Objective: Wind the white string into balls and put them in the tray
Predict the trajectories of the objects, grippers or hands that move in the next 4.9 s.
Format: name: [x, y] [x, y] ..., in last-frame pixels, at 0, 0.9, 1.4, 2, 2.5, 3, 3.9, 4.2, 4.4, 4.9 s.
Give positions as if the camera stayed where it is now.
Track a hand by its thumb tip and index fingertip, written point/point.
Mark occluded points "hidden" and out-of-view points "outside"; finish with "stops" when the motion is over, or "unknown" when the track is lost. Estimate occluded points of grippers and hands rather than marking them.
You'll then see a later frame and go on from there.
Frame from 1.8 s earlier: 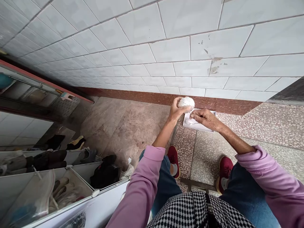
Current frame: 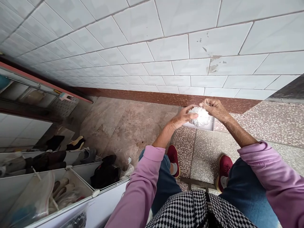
large ball of white string: [200, 117] [200, 120] [194, 108] [199, 108] [197, 106] [196, 107] [201, 115] [195, 109] [182, 102] [201, 118]
left hand: [199, 115]/[200, 111] [201, 120]/[203, 114] [192, 105]/[193, 103] [203, 110]/[198, 99] [200, 113]/[196, 99] [199, 113]/[195, 103] [205, 122]/[203, 114] [194, 111]/[197, 104] [186, 102]/[181, 99] [199, 122]/[202, 113]
right hand: [198, 104]/[206, 109] [194, 107]/[203, 112] [196, 112]/[203, 115] [202, 113]/[206, 115] [199, 115]/[204, 122] [198, 113]/[204, 119] [201, 104]/[208, 108] [194, 107]/[200, 113] [188, 117]/[192, 122] [202, 102]/[208, 109]

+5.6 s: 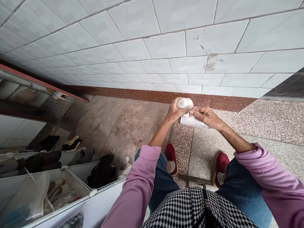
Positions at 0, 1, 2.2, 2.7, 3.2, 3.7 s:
large ball of white string: [185, 104] [187, 104] [194, 109] [197, 108] [184, 102] [198, 112]
left hand: [190, 110]/[183, 100] [193, 108]/[187, 100] [195, 111]/[195, 103] [197, 108]/[197, 103] [192, 105]/[181, 98] [196, 112]/[198, 105]
right hand: [189, 112]/[191, 118] [190, 108]/[192, 115] [200, 98]/[206, 105] [198, 99]/[206, 105] [184, 117]/[189, 122] [200, 99]/[207, 106]

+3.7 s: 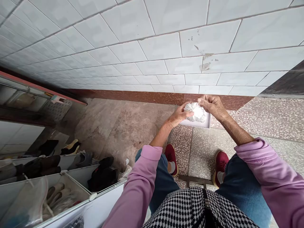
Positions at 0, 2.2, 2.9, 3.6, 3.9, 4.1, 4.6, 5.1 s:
large ball of white string: [195, 112] [190, 106] [195, 109] [188, 104] [184, 101] [186, 102] [193, 106] [188, 101]
left hand: [192, 112]/[195, 105] [193, 110]/[190, 101] [198, 110]/[195, 103] [181, 98]/[188, 97] [190, 104]/[181, 96] [192, 105]/[185, 99] [195, 110]/[192, 100] [188, 101]/[186, 95]
right hand: [196, 99]/[204, 106] [197, 99]/[201, 106] [198, 98]/[205, 102] [192, 102]/[198, 107] [179, 117]/[182, 124] [193, 102]/[194, 110] [198, 96]/[206, 104] [190, 107]/[190, 109]

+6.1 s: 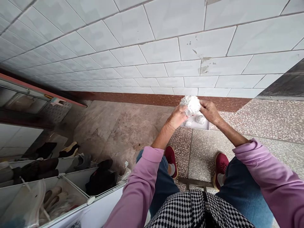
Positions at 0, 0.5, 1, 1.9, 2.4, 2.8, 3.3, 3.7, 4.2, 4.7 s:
large ball of white string: [191, 105] [186, 105] [195, 111] [186, 106] [195, 113] [192, 107] [184, 104] [197, 111] [194, 108] [186, 104]
left hand: [186, 105]/[190, 102] [192, 112]/[184, 100] [193, 109]/[195, 104] [192, 110]/[186, 102] [197, 111]/[195, 106] [188, 106]/[191, 103] [190, 108]/[181, 99] [194, 113]/[196, 105] [191, 106]/[194, 103] [191, 110]/[185, 99]
right hand: [194, 104]/[200, 110] [189, 115]/[196, 120] [197, 101]/[207, 107] [192, 107]/[196, 113] [197, 101]/[206, 106] [195, 102]/[202, 109] [188, 112]/[195, 117] [200, 97]/[206, 105] [196, 100]/[204, 107] [189, 110]/[196, 117]

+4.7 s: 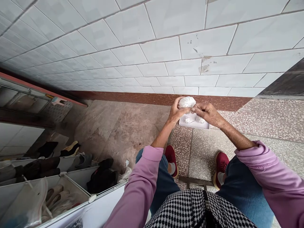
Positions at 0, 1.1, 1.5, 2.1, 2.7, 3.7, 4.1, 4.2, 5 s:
large ball of white string: [187, 103] [184, 102] [194, 111] [194, 107] [188, 104] [177, 100] [165, 99] [167, 99] [185, 106]
left hand: [192, 109]/[185, 98] [187, 102]/[181, 98] [193, 110]/[193, 105] [192, 107]/[195, 103] [192, 109]/[185, 99] [177, 98]/[174, 96] [164, 94]/[163, 94] [166, 95]/[165, 95] [185, 103]/[181, 99]
right hand: [190, 109]/[196, 116] [184, 115]/[192, 121] [200, 98]/[207, 106] [199, 97]/[206, 104] [188, 112]/[193, 119] [215, 106]/[216, 110] [239, 107]/[238, 110] [233, 108]/[232, 110] [207, 100]/[210, 102]

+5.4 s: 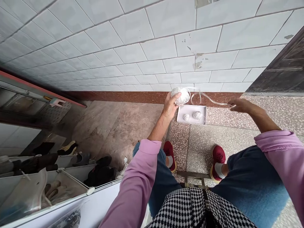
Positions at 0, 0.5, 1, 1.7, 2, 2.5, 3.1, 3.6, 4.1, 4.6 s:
large ball of white string: [181, 96] [188, 102] [180, 99] [190, 97] [190, 97] [190, 102] [204, 107] [202, 104] [205, 98] [200, 98]
left hand: [181, 92]/[177, 90] [191, 101]/[188, 94] [182, 94]/[177, 92] [194, 94]/[185, 89] [194, 94]/[186, 91] [198, 103]/[187, 96] [205, 106]/[203, 101] [210, 104]/[202, 97] [207, 102]/[203, 92] [205, 105]/[200, 92]
right hand: [231, 107]/[228, 105] [197, 110]/[194, 102] [221, 105]/[224, 108] [186, 119]/[183, 119] [188, 114]/[189, 115] [198, 108]/[198, 114] [207, 96]/[211, 101] [207, 94]/[210, 98] unknown

